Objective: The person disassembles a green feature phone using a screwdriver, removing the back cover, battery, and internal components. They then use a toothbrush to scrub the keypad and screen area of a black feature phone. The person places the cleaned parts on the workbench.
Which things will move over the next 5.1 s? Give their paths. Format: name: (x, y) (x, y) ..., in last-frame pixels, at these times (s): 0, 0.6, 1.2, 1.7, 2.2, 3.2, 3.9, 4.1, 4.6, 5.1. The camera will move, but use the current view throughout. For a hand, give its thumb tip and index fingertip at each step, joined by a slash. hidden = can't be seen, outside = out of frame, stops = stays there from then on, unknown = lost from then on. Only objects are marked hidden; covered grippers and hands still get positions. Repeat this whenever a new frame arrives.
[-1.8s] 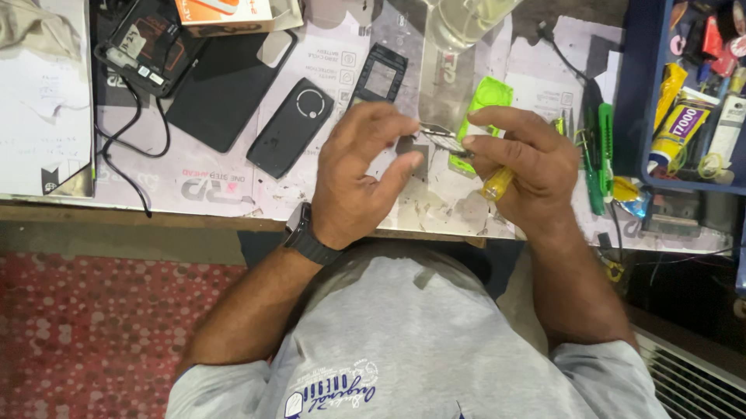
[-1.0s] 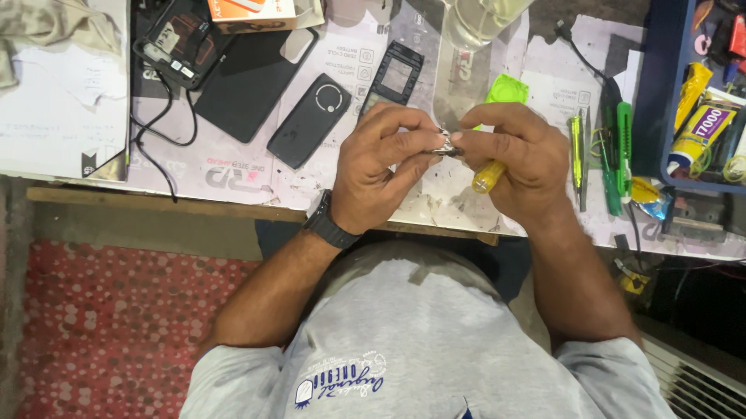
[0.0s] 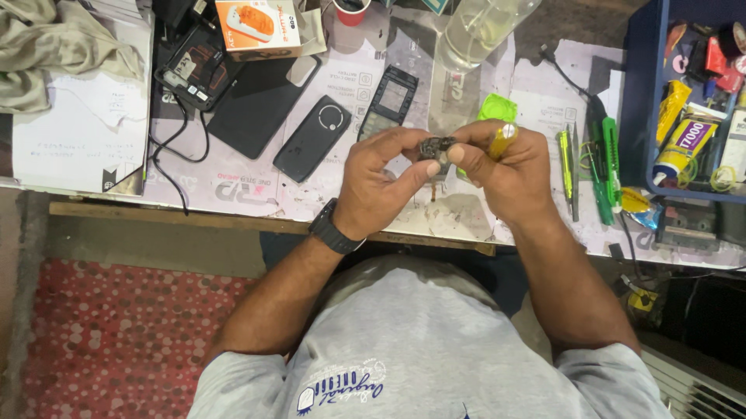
phone circuit board with screen: (436, 156) (436, 177) (441, 174) (438, 163) (429, 122) (440, 135) (430, 132) (433, 140) (427, 126) (420, 127)
yellow-handled screwdriver: (502, 141) (512, 134) (517, 133) (512, 128) (563, 123) (537, 138) stops
left hand: (437, 168)/(432, 141) (435, 177)/(441, 153) (436, 181)/(441, 162) (441, 176)/(445, 162) (431, 138)/(432, 130) (439, 145)/(442, 125) (435, 146)/(437, 120) (440, 152)/(442, 122) (432, 137)/(441, 111) (424, 138)/(435, 111)
right hand: (455, 150)/(453, 142) (464, 154)/(461, 147) (470, 152)/(467, 142) (464, 145)/(462, 138) (543, 134)/(560, 126) (451, 186)/(472, 180) (474, 167)/(493, 167) (478, 161)/(493, 161) (474, 155)/(487, 157) (472, 156)/(487, 157)

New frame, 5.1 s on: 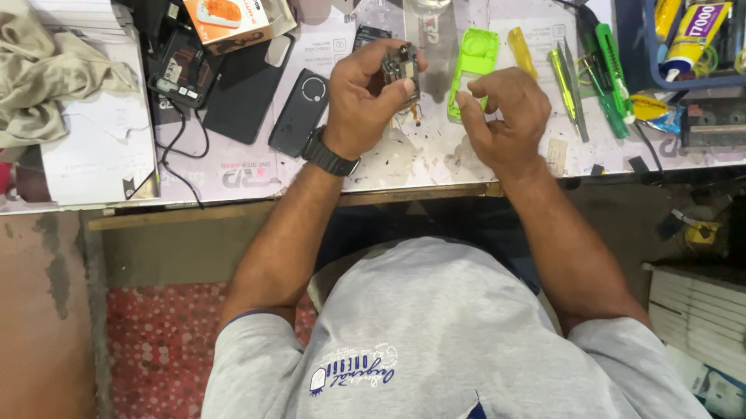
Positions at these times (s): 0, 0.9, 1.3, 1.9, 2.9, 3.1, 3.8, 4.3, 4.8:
phone circuit board with screen: (402, 74) (430, 91) (424, 89) (418, 79) (434, 99) (441, 104) (444, 122) stops
left hand: (409, 85)/(413, 54) (435, 106)/(437, 68) (428, 83)/(454, 55) (422, 81)/(445, 65) (442, 110)/(460, 87) (447, 114)/(462, 86) (437, 125)/(459, 86) (435, 117)/(458, 84) (431, 122)/(455, 89)
right hand: (462, 93)/(475, 88) (444, 110)/(444, 91) (439, 102)/(452, 82) (569, 114)/(582, 105) (572, 111)/(586, 97) (571, 116)/(587, 98) (570, 117)/(585, 94) (568, 114)/(585, 90) (591, 105)/(599, 93)

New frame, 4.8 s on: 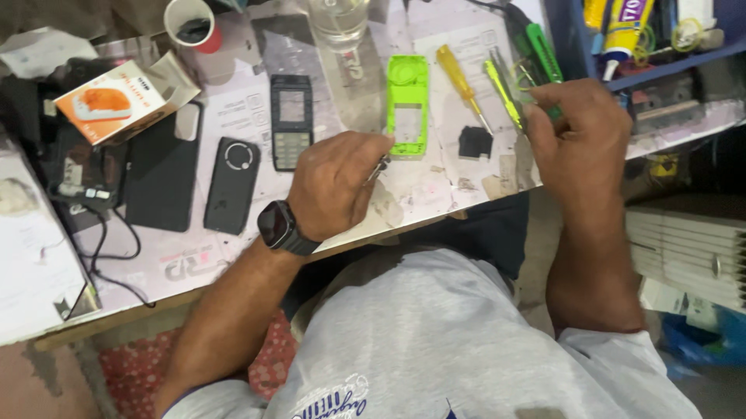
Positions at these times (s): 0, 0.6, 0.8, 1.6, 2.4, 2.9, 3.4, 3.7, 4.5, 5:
phone circuit board with screen: (379, 168) (393, 177) (394, 182) (390, 189) (386, 191) (381, 194) (378, 198) (385, 196) (376, 194) (379, 194)
left hand: (371, 168)/(387, 139) (381, 172)/(395, 151) (384, 176)/(395, 156) (396, 206)/(399, 167) (394, 221)/(395, 173) (394, 220)/(394, 176) (390, 222)/(394, 182) (389, 218)/(395, 180) (387, 205)/(369, 186) (384, 198)/(369, 186)
right hand: (534, 112)/(540, 99) (616, 112)/(635, 101) (582, 128)/(594, 112) (513, 137)/(519, 130) (577, 101)/(583, 105) (649, 92)/(662, 91) (559, 140)/(571, 128) (511, 153)/(520, 142) (447, 204)/(460, 200) (527, 144)/(544, 133)

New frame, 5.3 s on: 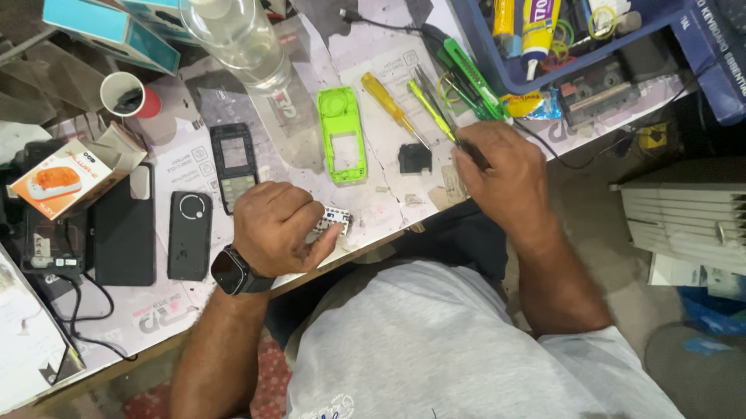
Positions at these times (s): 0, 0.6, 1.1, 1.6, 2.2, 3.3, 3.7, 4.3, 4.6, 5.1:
phone circuit board with screen: (330, 220) (329, 219) (323, 218) (313, 214) (312, 214) (319, 215) stops
green and purple toothbrush: hidden hidden hidden outside outside outside outside (645, 13) (488, 114) (503, 111)
green utility knife: (474, 78) (475, 83) (453, 95) (447, 99) stops
T7000 glue tube: (539, 24) (539, 24) (539, 24) (539, 24) (539, 24) outside outside (524, 19) stops
left hand: (336, 223)/(317, 215) (337, 223)/(317, 216) (320, 206)/(299, 206) (290, 186)/(275, 186) (287, 180)/(274, 184) (310, 191)/(293, 197) stops
right hand: (458, 148)/(467, 129) (484, 124)/(495, 101) (479, 129)/(487, 117) (569, 10)/outside (469, 25)/outside (503, 33)/outside outside outside (496, 137)/(500, 107) (517, 122)/(513, 93)

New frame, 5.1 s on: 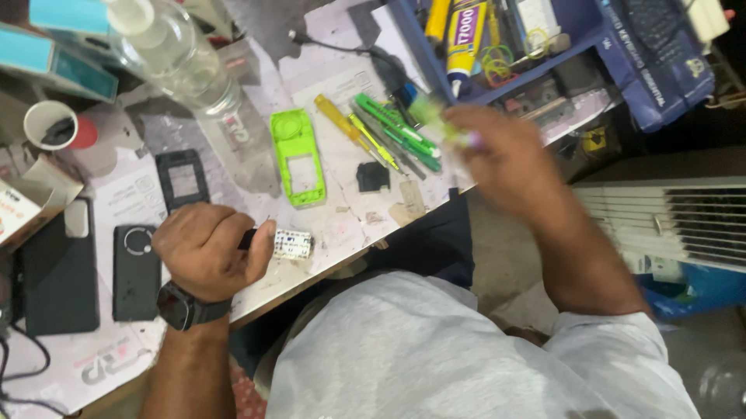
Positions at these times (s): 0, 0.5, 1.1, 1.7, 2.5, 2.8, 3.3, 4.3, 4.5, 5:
phone circuit board with screen: (280, 242) (279, 240) (280, 241) (277, 240) (255, 258) stops
green and purple toothbrush: (450, 129) outside outside outside (498, 24) (366, 152) (413, 141) (412, 144) (416, 141) (413, 131)
T7000 glue tube: (464, 38) (464, 38) (464, 38) (483, 22) (472, 25) stops
small flat white box: (537, 20) outside outside outside hidden hidden hidden hidden hidden hidden
left hand: (269, 217)/(249, 226) (262, 212)/(244, 220) (265, 215)/(245, 224) (262, 213)/(244, 221) (263, 207)/(240, 224) (272, 212)/(246, 234) (317, 276)/(295, 287) unknown
right hand: (466, 138)/(460, 111) (507, 18)/outside outside (484, 40)/(506, 8) (493, 54)/(471, 70) (390, 163)/(374, 158) (411, 152)/(413, 137) (414, 158)/(410, 136) (418, 153)/(413, 136) (412, 146)/(409, 133)

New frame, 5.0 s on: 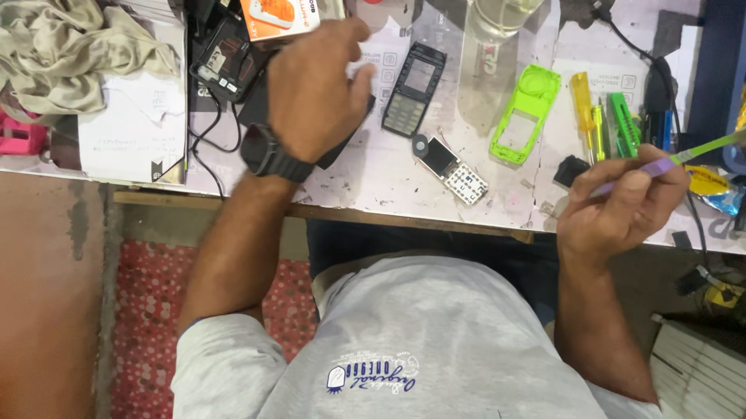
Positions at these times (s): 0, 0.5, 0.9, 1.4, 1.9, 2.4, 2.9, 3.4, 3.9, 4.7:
green and purple toothbrush: (673, 161) (653, 162) (641, 154) (521, 151) (482, 148) (484, 138) (476, 169) (518, 159) (459, 142) (501, 114)
black phone front housing with keypad: (414, 90) (430, 73) (430, 78) (428, 166) (431, 166) (431, 160) (427, 139) (412, 126) (414, 134) (421, 127)
left hand: (370, 64)/(365, 33) (423, 98)/(404, 55) (440, 91)/(434, 84) (430, 172)/(455, 146) (429, 181)/(460, 145) (432, 146)/(457, 141) (417, 108)/(456, 118) (387, 95)/(439, 94) (397, 113)/(427, 120) (411, 125)/(430, 126)
right hand: (640, 176)/(637, 163) (620, 178)/(621, 161) (608, 176)/(611, 153) (537, 185)/(541, 155) (510, 178)/(498, 150) (509, 178)/(500, 156) (508, 196)/(491, 178) (490, 194)/(508, 160) (429, 181)/(441, 132) (444, 165)/(459, 126)

